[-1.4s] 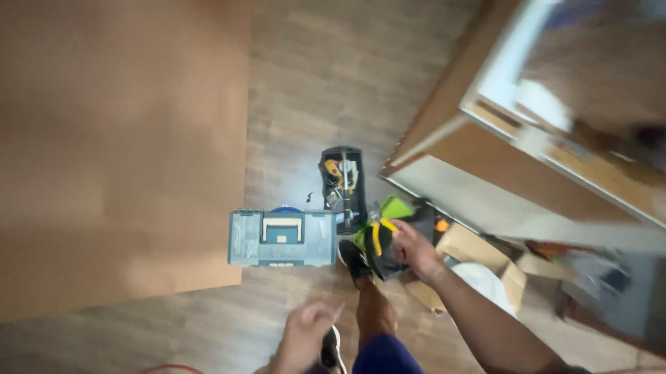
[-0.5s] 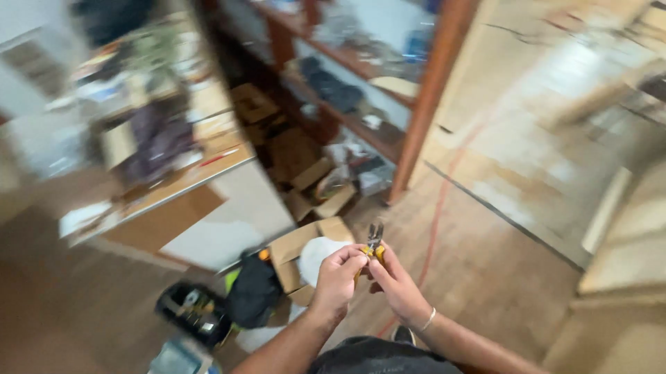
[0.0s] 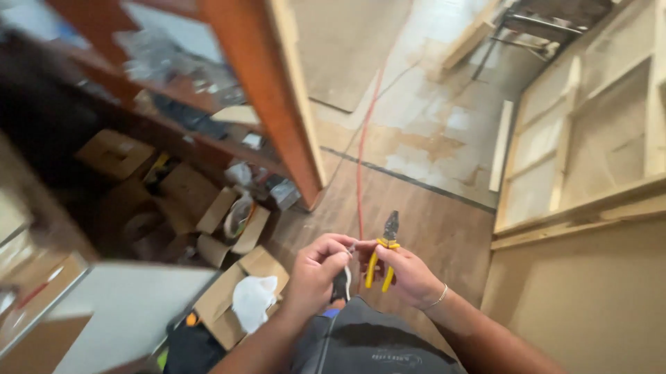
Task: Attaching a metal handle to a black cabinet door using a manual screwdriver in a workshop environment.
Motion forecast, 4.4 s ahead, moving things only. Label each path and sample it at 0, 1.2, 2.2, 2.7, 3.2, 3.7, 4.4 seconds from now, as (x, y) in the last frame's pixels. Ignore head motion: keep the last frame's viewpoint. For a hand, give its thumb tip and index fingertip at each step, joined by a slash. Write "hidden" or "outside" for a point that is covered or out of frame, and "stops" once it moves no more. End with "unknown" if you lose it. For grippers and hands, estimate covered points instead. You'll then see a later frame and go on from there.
yellow-handled pliers: (386, 246) outside outside outside outside outside outside
thin metal screw: (352, 248) hidden hidden outside outside outside outside
left hand: (346, 255)/(348, 263) outside outside outside outside outside outside
right hand: (377, 250)/(355, 247) outside outside outside outside outside outside

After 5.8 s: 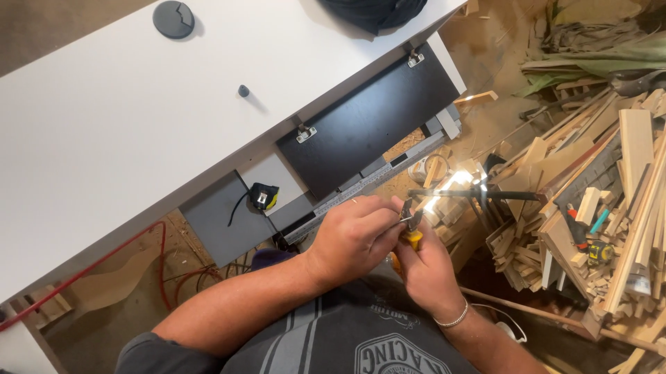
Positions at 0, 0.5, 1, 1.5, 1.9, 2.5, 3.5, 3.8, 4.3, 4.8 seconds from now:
yellow-handled pliers: (411, 231) (406, 229) (412, 219) (469, 209) (500, 195) (484, 183) (433, 199) (429, 197) stops
thin metal screw: (406, 219) (398, 217) (403, 208) (419, 210) (438, 193) (430, 179) (422, 187) stops
left hand: (399, 220)/(390, 228) (393, 218)/(387, 224) (389, 214)/(393, 209) (418, 209)/(422, 209) (425, 193)/(430, 194) (420, 179)/(430, 176) (411, 187)/(420, 183) stops
right hand: (394, 234)/(395, 201) (388, 230)/(385, 211) (394, 226)/(394, 196) (430, 201)/(433, 208) (456, 182)/(453, 191) (441, 174)/(441, 177) (417, 207)/(413, 205) (412, 201)/(411, 202) (411, 192)/(408, 197) (410, 189)/(406, 196)

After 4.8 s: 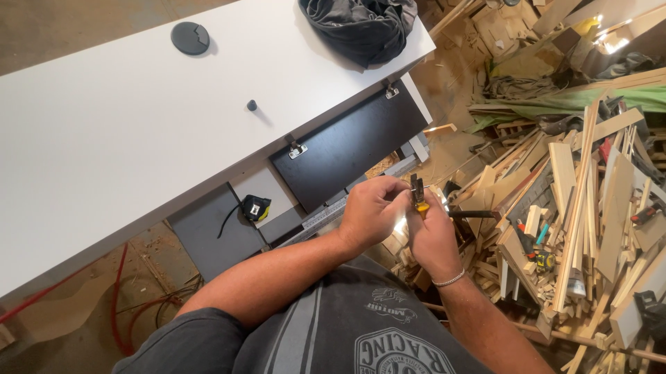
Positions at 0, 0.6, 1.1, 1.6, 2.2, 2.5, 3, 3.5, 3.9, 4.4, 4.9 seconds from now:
yellow-handled pliers: (420, 202) (418, 201) (418, 202) (415, 206) (396, 198) (396, 196) (406, 191) (434, 184) (433, 201) (432, 198) (418, 218)
thin metal screw: (413, 190) (411, 190) (411, 191) (411, 195) hidden hidden hidden (406, 183) (401, 188) (403, 202) (411, 208)
left hand: (407, 191)/(413, 190) (407, 192)/(412, 189) (406, 193)/(410, 190) (404, 196)/(408, 195) (386, 191)/(389, 193) (391, 188)/(392, 193) (399, 181)/(398, 194) (400, 184)/(403, 187) (394, 185)/(400, 197) (403, 199)/(406, 205) (404, 206)/(409, 210)
right hand: (407, 192)/(401, 200) (406, 194)/(398, 198) (403, 200)/(404, 209) (397, 205)/(397, 217) (380, 201)/(382, 211) (382, 196)/(381, 209) (393, 189)/(393, 204) (413, 192)/(410, 193) (405, 196)/(402, 187) (409, 193)/(403, 198) (403, 220)/(397, 215)

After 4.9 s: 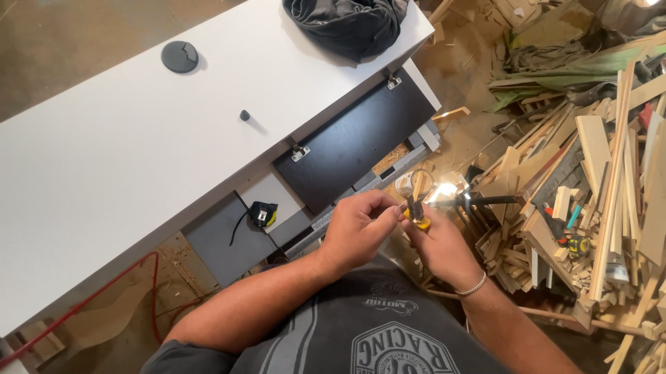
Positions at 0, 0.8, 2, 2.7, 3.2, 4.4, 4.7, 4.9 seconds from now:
yellow-handled pliers: (417, 216) (428, 219) (427, 221) (430, 225) (451, 222) (429, 222) stops
left hand: (397, 207)/(404, 211) (405, 217)/(411, 218) (406, 218)/(412, 220) (403, 218)/(409, 220) (406, 218)/(414, 230) stops
right hand: (401, 220)/(396, 215) (422, 220)/(416, 196) (419, 216)/(418, 212) (416, 225)/(428, 235) (420, 221)/(418, 212) stops

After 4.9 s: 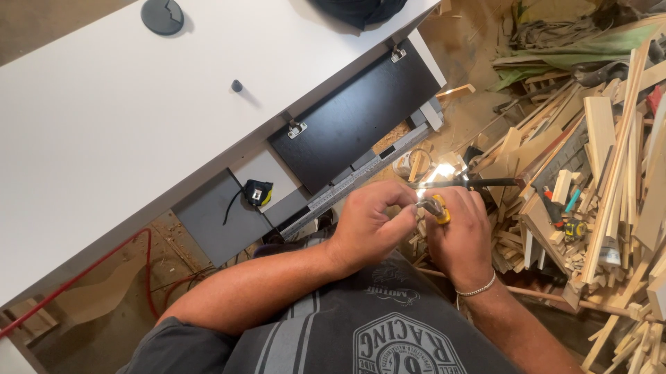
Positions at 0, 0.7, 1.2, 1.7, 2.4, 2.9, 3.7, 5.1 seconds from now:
yellow-handled pliers: (437, 210) (433, 212) (400, 193) hidden hidden hidden (222, 218) (222, 218)
thin metal screw: (419, 205) (414, 202) (366, 229) (306, 245) (234, 264) (243, 203) (343, 131) (374, 141)
small black knob handle: (237, 86) (237, 86) (237, 86) (237, 86) (237, 86) (237, 86) (237, 86) (252, 84)
left hand: (417, 206)/(415, 214) (410, 204)/(410, 208) (360, 228)/(362, 229) (265, 235)/(273, 241) (231, 268)/(236, 264) (246, 210)/(246, 201) (348, 130)/(346, 124) (257, 90)/(251, 84)
right hand: (423, 207)/(423, 197) (415, 211)/(426, 217) (395, 214)/(391, 198) (269, 233)/(261, 221) (222, 237)/(214, 238) (253, 195)/(249, 214) (340, 129)/(341, 137) (381, 140)/(384, 145)

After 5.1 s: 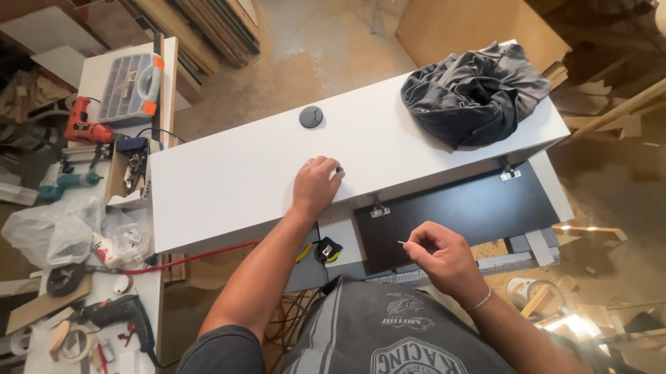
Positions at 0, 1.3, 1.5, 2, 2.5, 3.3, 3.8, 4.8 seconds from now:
thin metal screw: (403, 243) (356, 271) (358, 270) (357, 273) (360, 273) (365, 273) stops
small black knob handle: (339, 169) (349, 271) (349, 270) (351, 273) (350, 273) (351, 276) (354, 277) (359, 273)
left hand: (341, 175)/(339, 169) (347, 277)/(355, 263) (348, 277)/(355, 264) (349, 278)/(357, 266) (351, 278)/(358, 266) (353, 281)/(358, 269) (355, 283)/(360, 270) (352, 270)/(358, 273)
right hand: (409, 245)/(411, 250) (364, 271)/(363, 273) (367, 271)/(366, 273) (364, 275)/(363, 276) (364, 271)/(364, 274) (365, 273)/(369, 274) (367, 277)/(369, 275) (371, 262)/(373, 281)

